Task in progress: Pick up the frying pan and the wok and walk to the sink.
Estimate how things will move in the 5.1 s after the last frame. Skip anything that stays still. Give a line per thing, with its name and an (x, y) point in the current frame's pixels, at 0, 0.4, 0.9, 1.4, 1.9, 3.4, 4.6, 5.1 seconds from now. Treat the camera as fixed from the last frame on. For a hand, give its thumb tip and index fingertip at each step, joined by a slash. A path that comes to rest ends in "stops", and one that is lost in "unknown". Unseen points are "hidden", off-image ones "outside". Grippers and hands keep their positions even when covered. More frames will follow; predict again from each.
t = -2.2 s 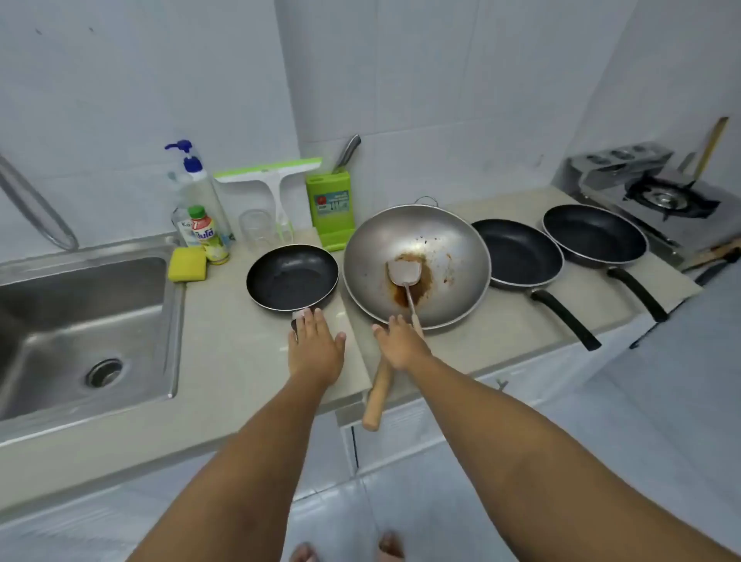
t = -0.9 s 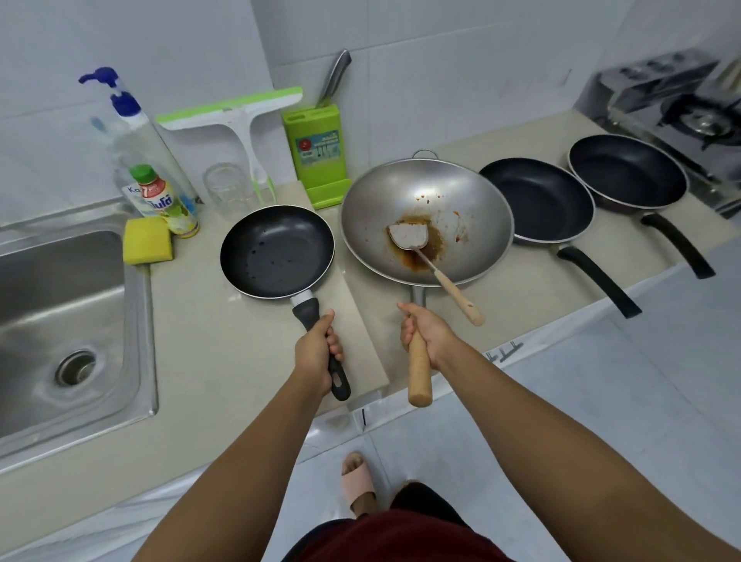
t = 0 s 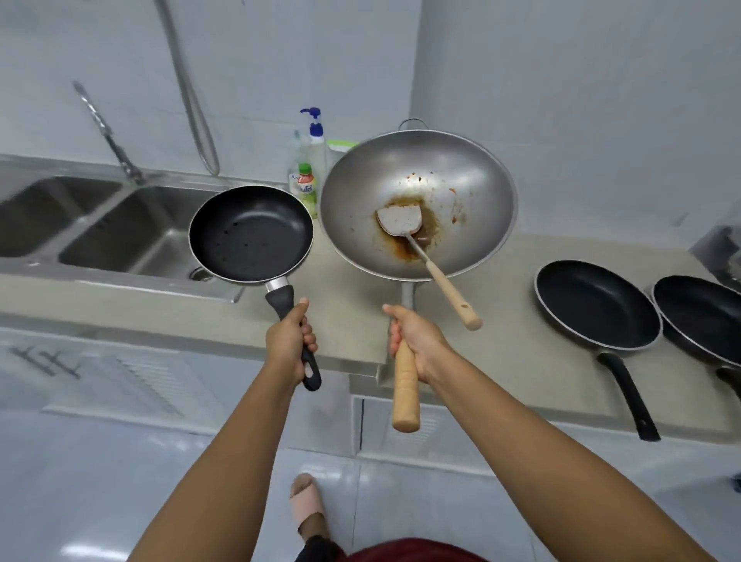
small black frying pan: (251, 238) (40, 306) outside outside outside outside outside outside
steel wok with spatula: (418, 207) (253, 213) outside outside outside outside outside outside
left hand: (307, 301)/(300, 322) (152, 355)/(146, 384) outside outside outside outside outside outside
right hand: (383, 311)/(391, 320) (253, 334)/(262, 340) outside outside outside outside outside outside

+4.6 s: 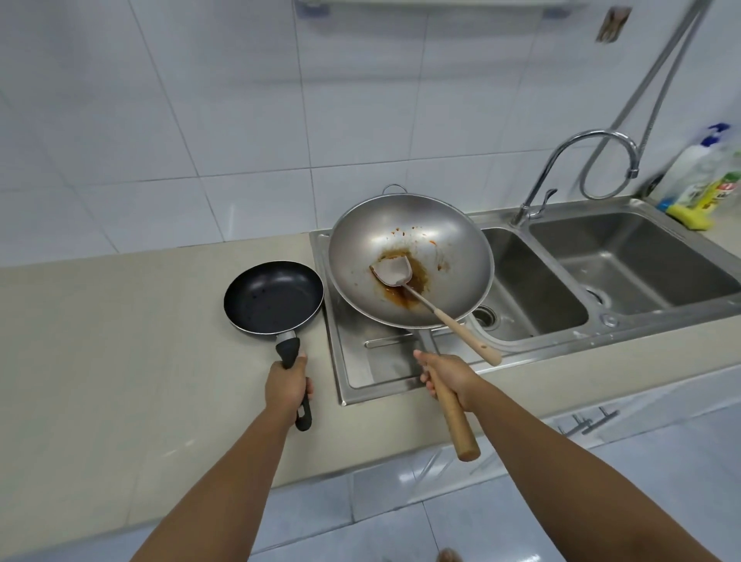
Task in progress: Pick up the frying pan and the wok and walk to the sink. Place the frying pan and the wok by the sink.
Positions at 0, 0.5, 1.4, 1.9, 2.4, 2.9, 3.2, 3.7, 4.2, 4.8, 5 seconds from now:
small black frying pan: (274, 300) (275, 306) (278, 315) stops
left hand: (301, 354)/(303, 373) (303, 362)/(305, 383) (340, 355)/(310, 327) (515, 334)/(503, 295) outside/(723, 344) outside outside outside outside outside outside
right hand: (415, 354)/(418, 369) (424, 365)/(432, 364) (444, 343)/(449, 325) (587, 341)/(599, 332) outside outside outside outside outside outside outside

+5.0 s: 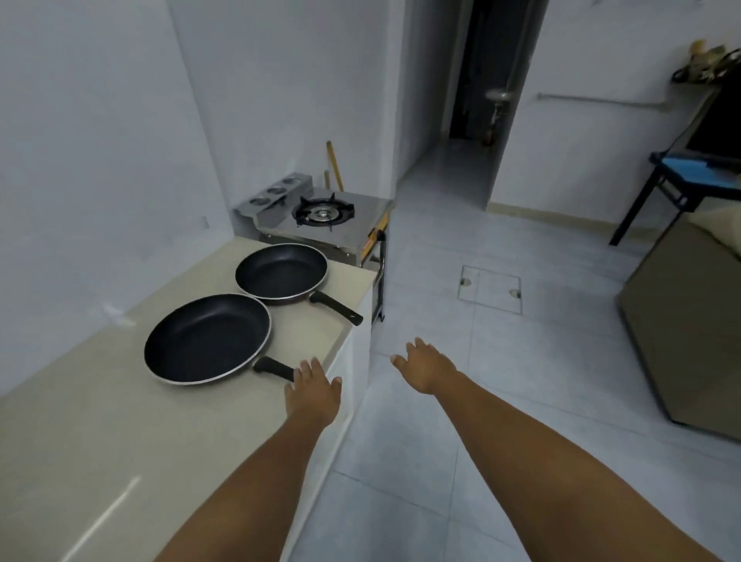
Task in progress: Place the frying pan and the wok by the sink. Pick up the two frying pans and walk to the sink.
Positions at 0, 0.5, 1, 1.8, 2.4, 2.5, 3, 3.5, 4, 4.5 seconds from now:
large black frying pan with silver rim: (208, 338) (213, 338) (215, 338) (194, 378) outside outside hidden hidden hidden hidden
black frying pan with silver rim: (281, 272) (285, 271) (285, 278) (264, 284) (131, 426) (102, 495) outside hidden hidden hidden
left hand: (334, 374)/(310, 356) (296, 364)/(264, 371) (280, 354)/(291, 363) (282, 370)/(309, 378) (374, 543)/(392, 525) outside outside unknown
right hand: (394, 354)/(410, 342) (340, 307)/(349, 305) (319, 304)/(328, 314) (317, 291)/(338, 299) (281, 382)/(310, 383) (278, 421)/(307, 417) outside unknown

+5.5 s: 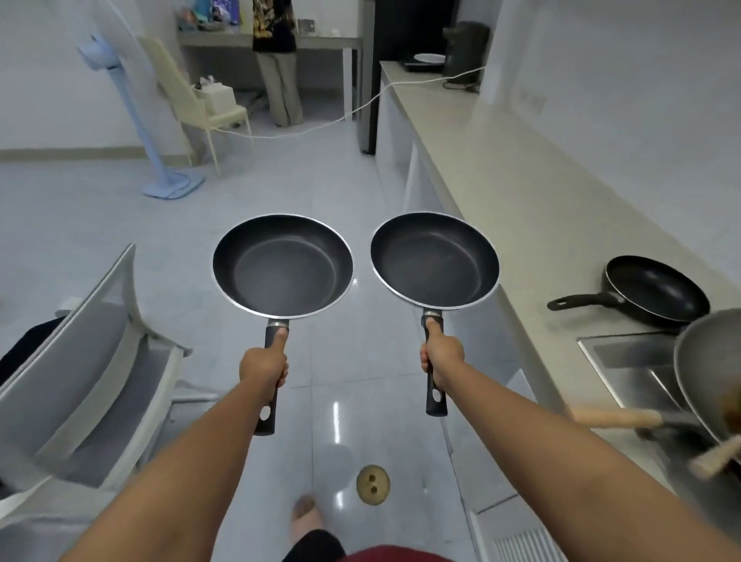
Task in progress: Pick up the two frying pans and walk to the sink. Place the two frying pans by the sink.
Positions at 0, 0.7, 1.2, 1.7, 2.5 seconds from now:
large black frying pan with silver rim: (282, 267) (426, 145) (504, 145) (526, 150) (526, 153)
black frying pan with silver rim: (434, 261) (531, 172) (582, 181) (579, 194) (574, 194)
left hand: (284, 330)/(285, 361) (407, 183)/(399, 200) (475, 173)/(461, 186) (499, 174)/(480, 180) (495, 173)/(480, 179)
right hand: (429, 322)/(425, 346) (501, 213)/(487, 228) (547, 216)/(526, 223) (540, 222)/(517, 224) (535, 219)/(516, 223)

